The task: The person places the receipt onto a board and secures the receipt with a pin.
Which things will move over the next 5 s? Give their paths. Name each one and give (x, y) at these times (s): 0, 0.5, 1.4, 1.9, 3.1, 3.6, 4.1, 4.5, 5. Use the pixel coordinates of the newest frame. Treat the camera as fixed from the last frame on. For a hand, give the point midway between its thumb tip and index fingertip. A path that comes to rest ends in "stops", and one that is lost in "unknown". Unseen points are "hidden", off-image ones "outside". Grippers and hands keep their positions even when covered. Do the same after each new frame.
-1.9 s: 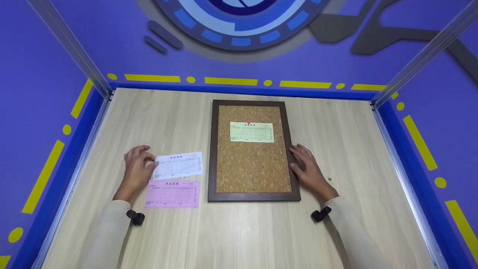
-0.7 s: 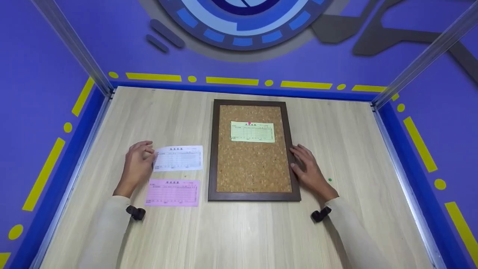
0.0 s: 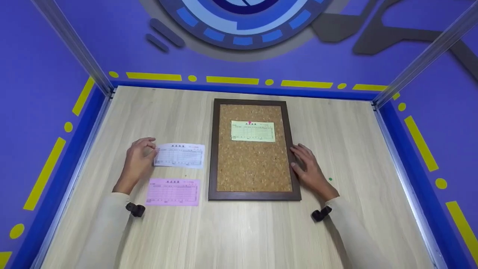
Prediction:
white paper receipt: (179, 155) (179, 153) (179, 142) (179, 140) (185, 140) (186, 142) (190, 141) (193, 140) (201, 141)
left hand: (159, 153) (159, 151) (162, 146) (164, 143) (166, 140) (168, 139) (173, 137) (175, 137) (185, 137)
right hand: (293, 158) (293, 158) (293, 158) (293, 158) (294, 158) (293, 157) (291, 157) (287, 158) (282, 156)

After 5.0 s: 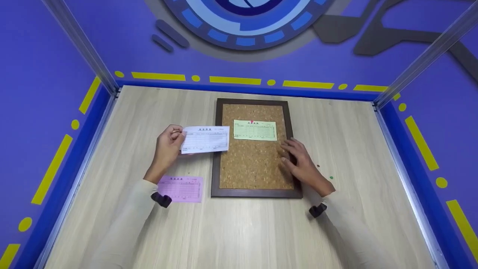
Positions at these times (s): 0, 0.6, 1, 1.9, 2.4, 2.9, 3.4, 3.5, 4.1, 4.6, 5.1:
white paper receipt: (205, 139) (217, 139) (224, 140) (234, 145) (238, 145) (242, 145) (246, 143) (247, 143) (251, 145) (253, 147) (254, 148)
left hand: (188, 135) (201, 135) (207, 136) (219, 139) (222, 139) (225, 139) (227, 139) (228, 139) (232, 139) (235, 141) (235, 142)
right hand: (284, 155) (278, 155) (273, 155) (265, 156) (263, 155) (265, 156) (270, 156) (271, 156) (275, 157) (277, 159) (278, 160)

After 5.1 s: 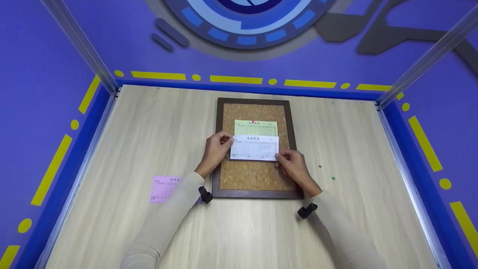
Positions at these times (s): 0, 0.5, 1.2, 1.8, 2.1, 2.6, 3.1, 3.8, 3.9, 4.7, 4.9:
right hand: (279, 161) (280, 161) (281, 162) (282, 163) (282, 163) (282, 164) (282, 163) (283, 162) (283, 162) (298, 153) (301, 153)

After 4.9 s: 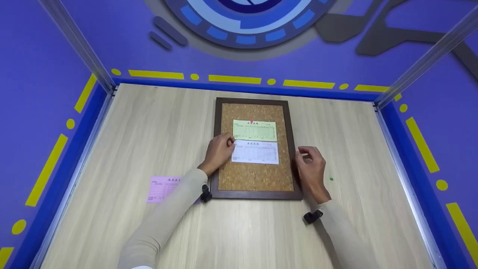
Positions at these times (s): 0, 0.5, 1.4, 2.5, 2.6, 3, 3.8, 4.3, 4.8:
right hand: (300, 153) (308, 154) (309, 157) (310, 159) (311, 159) (309, 159) (310, 162) (310, 165) (310, 166)

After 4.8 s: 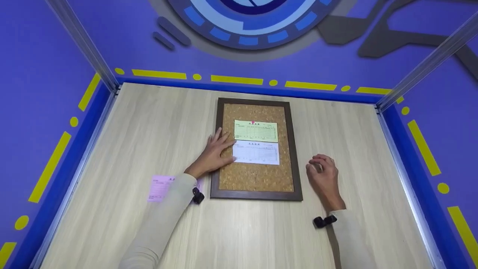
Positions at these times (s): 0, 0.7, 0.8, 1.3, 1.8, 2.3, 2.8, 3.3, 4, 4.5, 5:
right hand: (311, 167) (314, 170) (315, 171) (320, 173) stops

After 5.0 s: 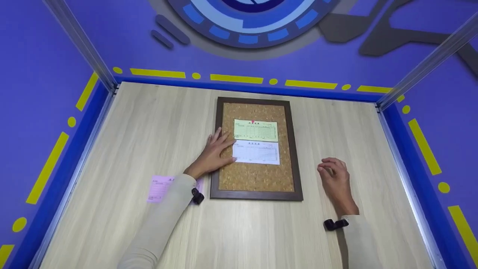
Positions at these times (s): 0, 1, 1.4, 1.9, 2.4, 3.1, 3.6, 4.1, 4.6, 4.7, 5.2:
small dark pushpin: hidden (318, 163) (314, 162) (309, 165) (304, 163) (298, 161) (296, 160) (295, 158) (294, 154) (294, 154) (290, 151)
right hand: (320, 170) (322, 168) (316, 165) (314, 166) (309, 164) (302, 161) (299, 160) (299, 158) (297, 156) (296, 155) (293, 154)

